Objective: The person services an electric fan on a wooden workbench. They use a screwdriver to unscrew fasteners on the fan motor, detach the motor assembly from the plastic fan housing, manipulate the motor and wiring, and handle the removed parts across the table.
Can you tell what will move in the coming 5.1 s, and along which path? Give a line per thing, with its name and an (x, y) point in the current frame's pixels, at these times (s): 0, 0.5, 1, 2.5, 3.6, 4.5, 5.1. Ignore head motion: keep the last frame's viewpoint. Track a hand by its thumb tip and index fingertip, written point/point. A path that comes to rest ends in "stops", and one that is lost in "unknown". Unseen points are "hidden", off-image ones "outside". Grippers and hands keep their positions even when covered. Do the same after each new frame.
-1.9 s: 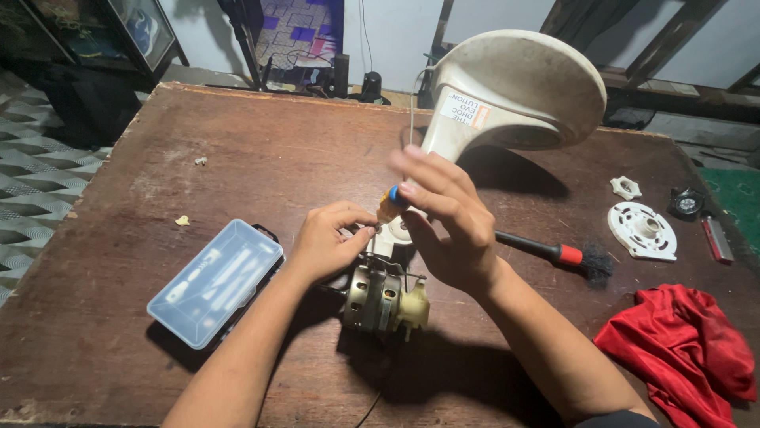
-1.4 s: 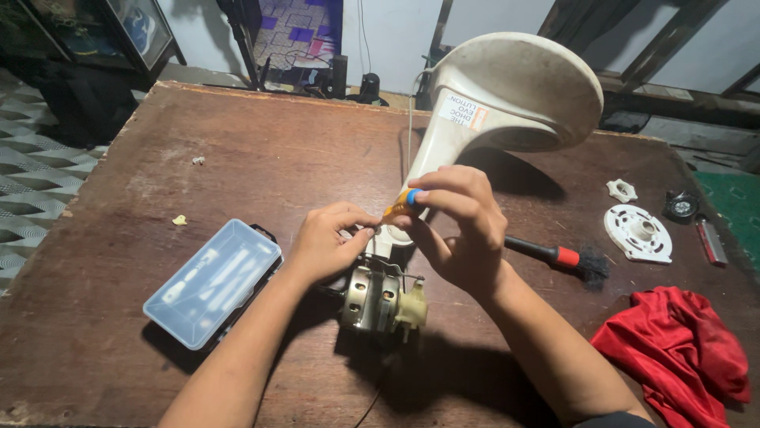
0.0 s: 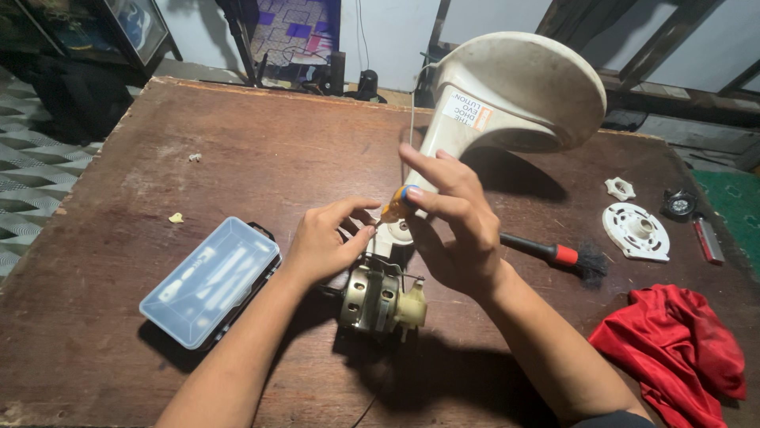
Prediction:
right hand: (403, 219)/(415, 193) (388, 219)/(413, 190) (403, 218)/(424, 194) (387, 229)/(403, 200) (396, 227)/(408, 192) (388, 224)/(399, 195) (399, 221)/(398, 186)

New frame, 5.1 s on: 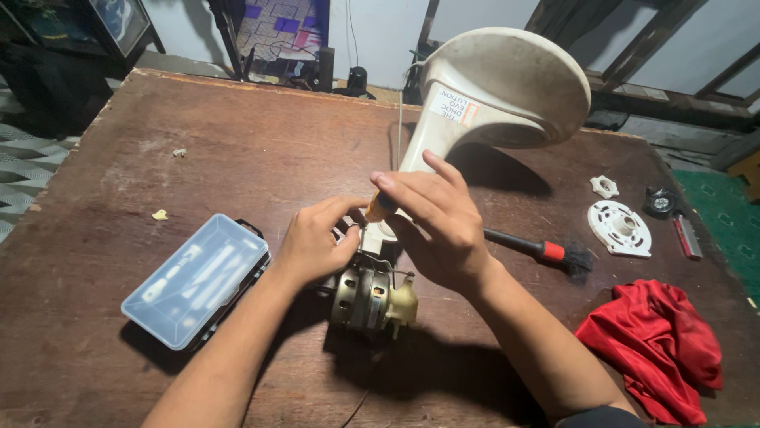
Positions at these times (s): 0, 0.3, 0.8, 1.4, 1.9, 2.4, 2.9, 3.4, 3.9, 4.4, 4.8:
white electric fan body with exposed motor: (433, 139) (432, 140) (434, 140) (459, 153) (477, 172) (482, 184) (486, 186) (489, 189) (481, 184) stops
orange-handled screwdriver: (376, 209) (380, 206) (379, 210) (400, 232) (459, 283) (459, 305) (462, 320) (461, 316) (454, 316) stops
left hand: (355, 226)/(367, 201) (355, 226)/(369, 199) (375, 244)/(366, 218) (395, 250)/(385, 220) (405, 267)/(398, 233) (407, 283)/(401, 247) (408, 292)/(403, 253) (411, 294)/(407, 257) (409, 292)/(401, 258) stops
right hand: (388, 217)/(387, 181) (391, 215)/(401, 179) (401, 216)/(389, 184) (412, 254)/(426, 234) (490, 323)/(496, 314) (477, 340)/(483, 320) (462, 346)/(473, 332) (470, 331)/(468, 332) (480, 351)/(469, 316) (474, 361)/(467, 321) (455, 335)/(457, 325)

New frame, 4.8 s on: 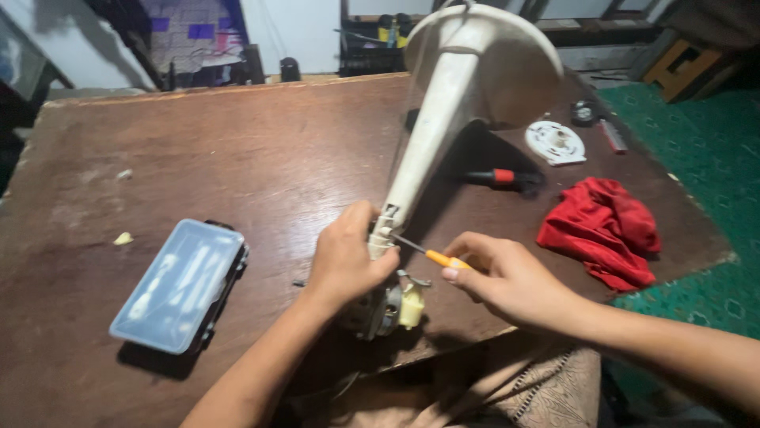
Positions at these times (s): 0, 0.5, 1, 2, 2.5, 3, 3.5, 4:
white electric fan body with exposed motor: (431, 131) (386, 137) (340, 139) (338, 138) (337, 145) (353, 147) (343, 143) (338, 130)
orange-handled screwdriver: (439, 258) (480, 257) (498, 268) (511, 260) (492, 266) (417, 306) (408, 259) (419, 239)
left hand: (393, 246)/(377, 220) (354, 230)/(337, 206) (310, 232)/(300, 212) (319, 223)/(312, 205) (327, 234)/(315, 217) (308, 306)/(296, 303) (309, 311)/(310, 289) (344, 273)/(337, 262)
right hand: (444, 273)/(444, 266) (480, 273)/(477, 266) (498, 281)/(502, 268) (503, 266)/(510, 260) (486, 272)/(490, 262) (406, 335)/(407, 265) (419, 276)/(405, 245) (417, 258)/(412, 234)

